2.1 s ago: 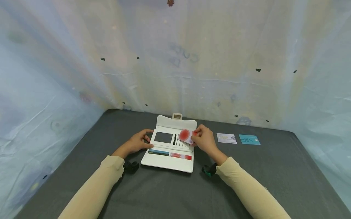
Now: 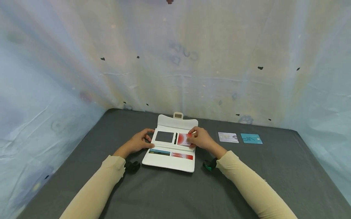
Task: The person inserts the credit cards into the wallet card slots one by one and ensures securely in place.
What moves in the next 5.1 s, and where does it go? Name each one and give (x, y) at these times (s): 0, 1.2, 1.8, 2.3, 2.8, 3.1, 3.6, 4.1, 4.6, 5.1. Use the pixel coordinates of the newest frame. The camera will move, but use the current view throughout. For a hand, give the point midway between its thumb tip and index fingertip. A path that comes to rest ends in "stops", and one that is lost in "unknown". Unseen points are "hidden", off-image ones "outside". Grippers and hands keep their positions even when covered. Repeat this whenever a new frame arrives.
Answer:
right hand: (186, 138) (189, 142) (185, 142) (182, 141) (181, 140) stops

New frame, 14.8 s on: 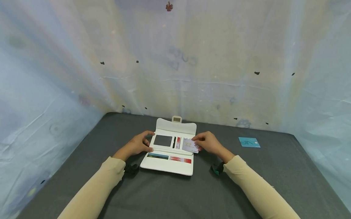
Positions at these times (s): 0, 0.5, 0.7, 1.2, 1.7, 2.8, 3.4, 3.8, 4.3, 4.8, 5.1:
right hand: (191, 142) (190, 141) (192, 143) (196, 147) (196, 147) (190, 144) (188, 145) (186, 145) stops

